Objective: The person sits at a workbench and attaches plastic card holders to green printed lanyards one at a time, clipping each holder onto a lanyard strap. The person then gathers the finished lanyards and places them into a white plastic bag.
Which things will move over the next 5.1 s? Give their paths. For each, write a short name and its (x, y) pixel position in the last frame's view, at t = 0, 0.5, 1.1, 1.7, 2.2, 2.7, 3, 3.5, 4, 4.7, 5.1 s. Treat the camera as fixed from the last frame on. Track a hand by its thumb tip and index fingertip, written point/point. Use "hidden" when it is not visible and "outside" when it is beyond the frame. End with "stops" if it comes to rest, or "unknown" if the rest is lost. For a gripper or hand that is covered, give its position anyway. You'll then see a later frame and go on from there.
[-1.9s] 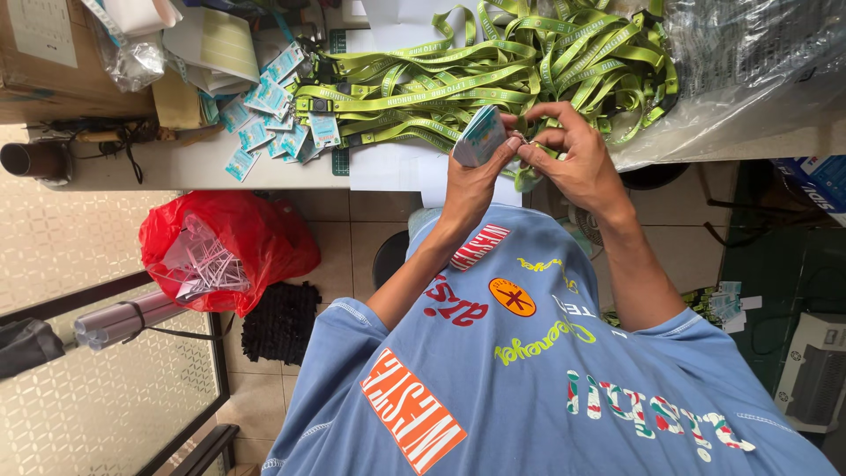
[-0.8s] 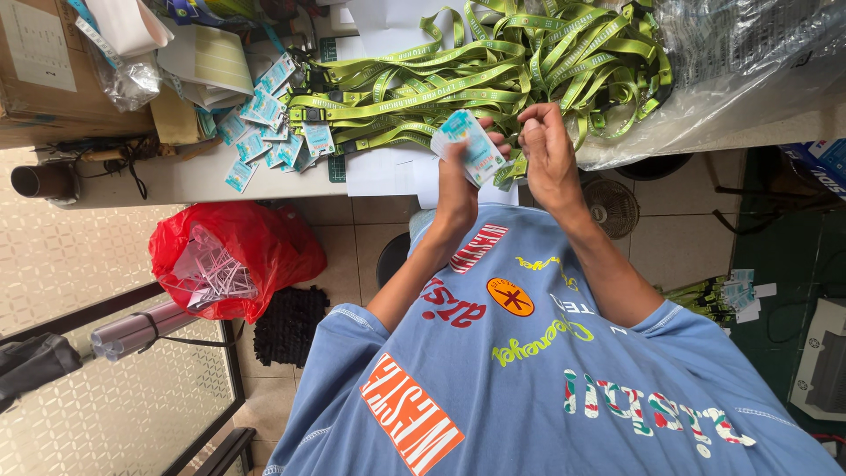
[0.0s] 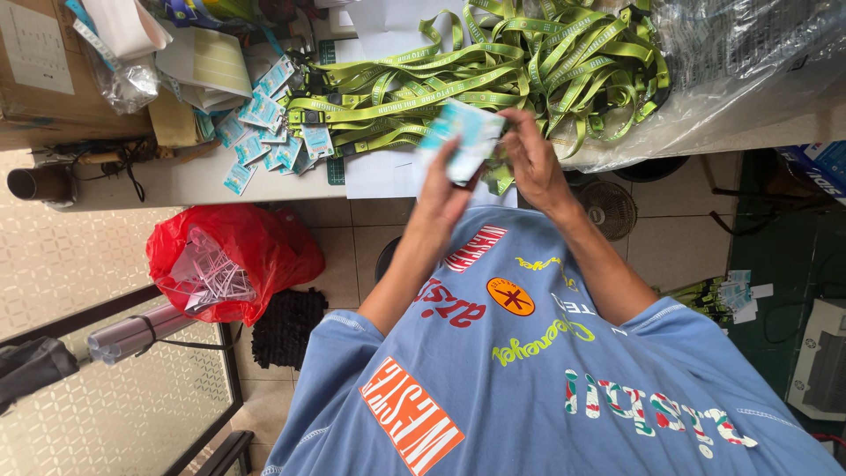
stack of teal and white cards: (457, 141) (216, 186) (463, 193) (673, 99) (650, 76) (629, 63) (564, 53) (564, 47) (381, 95) (474, 167) (541, 168)
green printed lanyard: (504, 169) (416, 159) (538, 57) (538, 57) (538, 57) (538, 57) (538, 57) (538, 57) hidden hidden hidden
green printed lanyard: hidden hidden (702, 129) (801, 91) (736, 60) (681, 47) (644, 35) (652, 7) (591, 58) (568, 121) (568, 121)
green printed lanyard: hidden hidden hidden hidden hidden hidden hidden hidden hidden (717, 105) outside
teal and white card holder: (473, 126) (236, 161) hidden hidden hidden hidden hidden hidden hidden hidden hidden
teal and white card holder: hidden hidden hidden hidden hidden hidden hidden (590, 27) (383, 68) hidden hidden
left hand: (454, 136)/(462, 131) (214, 162)/(228, 161) (476, 181)/(478, 183) (714, 108)/(708, 96) (693, 81)/(684, 73) (655, 52)/(649, 41) (578, 42)/(588, 26) (577, 34)/(572, 34) (386, 64)/(386, 57) (487, 146)/(481, 146) (561, 155)/(557, 161)
right hand: (512, 136)/(499, 121) (496, 161)/(509, 135) (700, 126)/(705, 115) (752, 88)/(735, 93) (686, 83)/(677, 72) (649, 34)/(649, 62) (641, 18)/(622, 54) outside/(619, 29) (636, 94)/(651, 79) (705, 112)/(732, 96) outside

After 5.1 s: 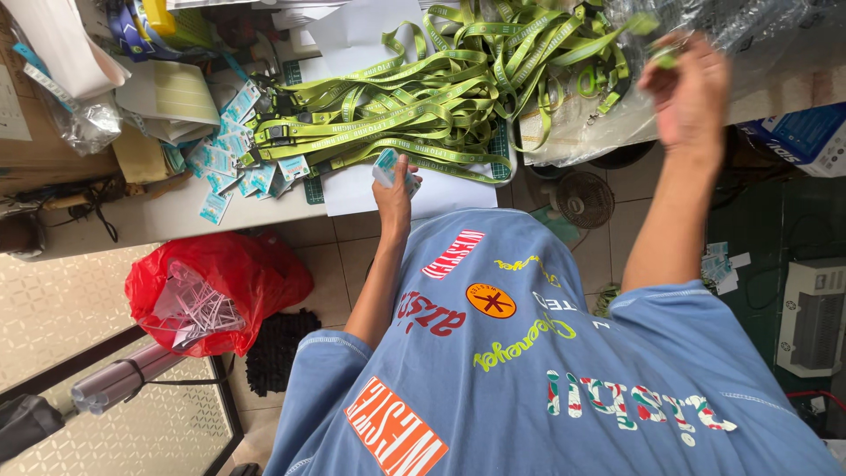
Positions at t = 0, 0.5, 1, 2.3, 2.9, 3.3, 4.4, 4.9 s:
stack of teal and white cards: (389, 168) (442, 101) (437, 117) (377, 114) (178, 170) (348, 138) (425, 86) (433, 75)
green printed lanyard: (642, 34) (544, 96) (474, 130) (428, 110) (340, 63) stops
green printed lanyard: hidden hidden hidden hidden hidden (569, 33) (481, 70) (487, 76)
teal and white card holder: hidden hidden hidden (394, 93) (166, 129) hidden hidden hidden
left hand: (402, 153)/(408, 159) (476, 101)/(483, 93) (466, 104)/(458, 96) (373, 106)/(378, 96) (167, 140)/(195, 148) (355, 122)/(366, 125) (453, 82)/(455, 68) (464, 73)/(460, 56)
right hand: (673, 41)/(663, 28) (586, 72)/(576, 92) (478, 92)/(479, 120) (445, 108)/(447, 110) (516, 28)/(524, 15) (573, 39)/(598, 5) (474, 83)/(472, 75) (476, 73)/(476, 81)

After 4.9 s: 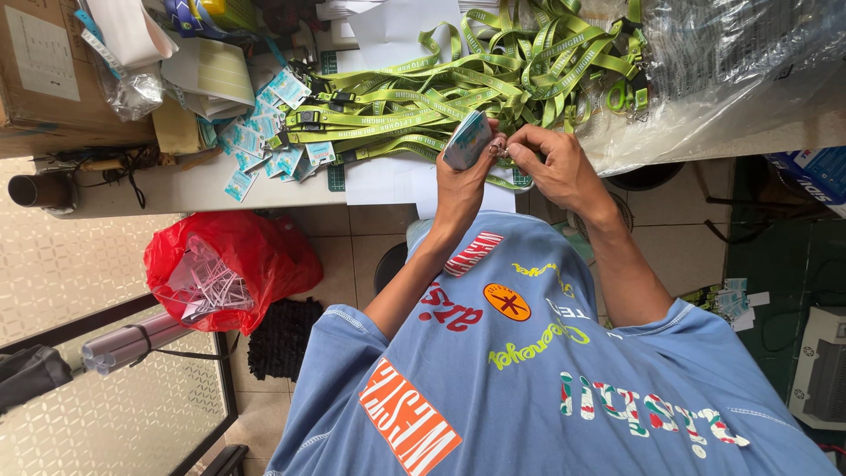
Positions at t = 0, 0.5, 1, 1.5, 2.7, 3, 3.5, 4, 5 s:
stack of teal and white cards: (467, 140) (467, 147) (470, 167) (431, 141) (215, 168) (198, 183) (401, 190) (430, 172) (428, 129)
green printed lanyard: (521, 148) (518, 137) (494, 153) (481, 152) (420, 148) (380, 144) (328, 104) stops
green printed lanyard: hidden hidden hidden hidden hidden hidden (603, 103) (654, 79) (487, 137)
left hand: (498, 143)/(496, 124) (496, 144)/(490, 128) (486, 152)/(481, 137) (430, 136)/(438, 111) (221, 143)/(218, 140) (177, 150)/(203, 159) (408, 178)/(419, 181) (437, 163)/(452, 161) (460, 126)/(457, 121)
right hand: (510, 146)/(509, 151) (510, 131)/(509, 138) (495, 130)/(499, 159) (501, 126)/(495, 152) (514, 145)/(534, 132) (470, 116)/(480, 89) (609, 112)/(633, 100) (759, 96)/(727, 90) (476, 115)/(475, 132)

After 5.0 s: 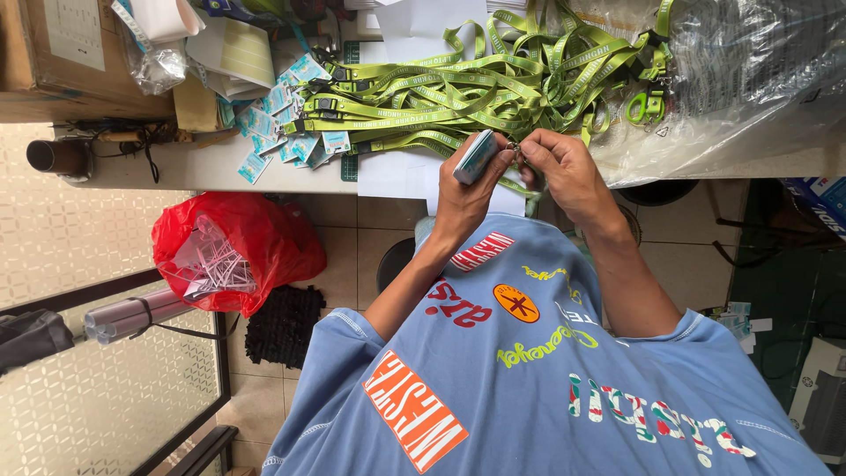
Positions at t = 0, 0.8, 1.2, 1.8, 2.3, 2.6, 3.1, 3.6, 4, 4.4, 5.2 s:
stack of teal and white cards: (475, 156) (444, 165) (432, 155) (454, 164) (205, 170) (263, 195) (432, 208) (450, 197) (474, 204) (489, 226) (475, 198)
green printed lanyard: (531, 165) (489, 171) (480, 173) (477, 184) (398, 183) (410, 172) stops
green printed lanyard: hidden hidden hidden hidden hidden hidden (639, 121) (591, 198) (539, 283) (535, 278) (535, 251)
teal and white card holder: hidden hidden hidden (477, 147) (214, 143) hidden hidden hidden hidden hidden hidden
left hand: (510, 156)/(506, 150) (471, 154)/(465, 148) (451, 149)/(458, 133) (457, 158)/(461, 153) (202, 145)/(201, 139) (250, 167)/(266, 165) (447, 195)/(449, 200) (468, 192)/(474, 190) (503, 209)/(510, 199) (516, 227)/(519, 214) (491, 190)/(502, 179)
right hand: (525, 145)/(521, 161) (493, 139)/(491, 169) (493, 136)/(497, 165) (496, 141)/(491, 159) (485, 198)/(505, 187) (575, 116)/(589, 102) (655, 113)/(664, 99) unknown

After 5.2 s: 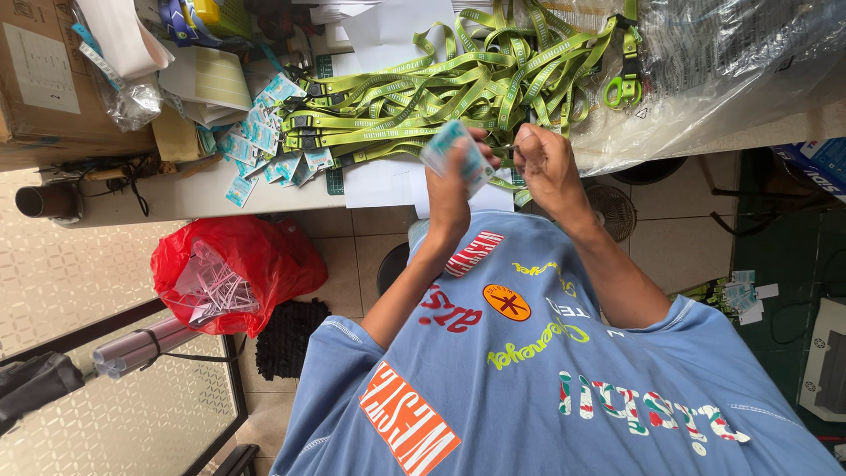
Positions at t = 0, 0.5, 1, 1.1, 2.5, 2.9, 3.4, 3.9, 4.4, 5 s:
stack of teal and white cards: (457, 156) (466, 144) (414, 138) (369, 132) (430, 164) (452, 156) (483, 125) (512, 146) (515, 142) (479, 117)
green printed lanyard: (521, 188) (507, 169) (452, 154) (440, 150) (435, 88) stops
green printed lanyard: (629, 53) (629, 53) (629, 53) (629, 53) (658, 16) (686, 71) (766, 232) (573, 198) (567, 180) (550, 143)
teal and white card holder: hidden (487, 121) (414, 118) (368, 116) (284, 85) stops
left hand: (473, 144)/(484, 133) (467, 137)/(471, 132) (415, 129)/(416, 117) (374, 122)/(367, 110) (443, 146)/(450, 152) (465, 143)/(473, 145) (516, 124)/(522, 115) (548, 140)/(552, 126) (542, 132)/(539, 119) (486, 102)/(505, 89)
right hand: (525, 132)/(525, 159) (526, 119)/(515, 144) (494, 142)/(504, 150) (499, 143)/(515, 156) (680, 45)/(678, 47) outside (596, 108)/(597, 129) (566, 136)/(591, 161) (551, 109)/(557, 143) (552, 89)/(546, 121)

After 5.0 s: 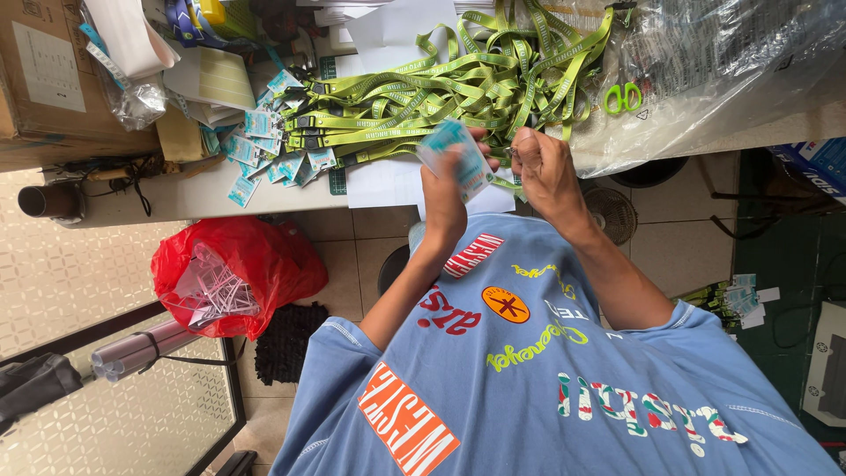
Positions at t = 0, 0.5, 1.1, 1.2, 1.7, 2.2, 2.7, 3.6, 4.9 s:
stack of teal and white cards: (455, 156) (468, 152) (319, 139) (263, 150) (340, 186) (443, 192) (455, 165) (503, 173) (471, 148)
green printed lanyard: (518, 185) (517, 174) (491, 150) (479, 152) (407, 136) stops
green printed lanyard: hidden hidden hidden hidden (594, 65) (603, 60) outside (538, 179) (530, 165)
teal and white card holder: hidden (494, 136) (330, 122) (277, 137) (293, 118) stops
left hand: (461, 143)/(480, 129) (471, 147)/(473, 146) (323, 125)/(321, 126) (266, 133)/(259, 144) (318, 158)/(344, 156) (453, 179)/(464, 187) (476, 162)/(482, 164) (538, 179)/(519, 152) (467, 143)/(472, 132)
right hand: (522, 133)/(521, 159) (524, 124)/(517, 147) (528, 158)/(541, 166) (539, 150)/(557, 154) (587, 77)/(588, 67) (632, 47)/(634, 39) outside (537, 155)/(539, 145) (543, 136)/(530, 166)

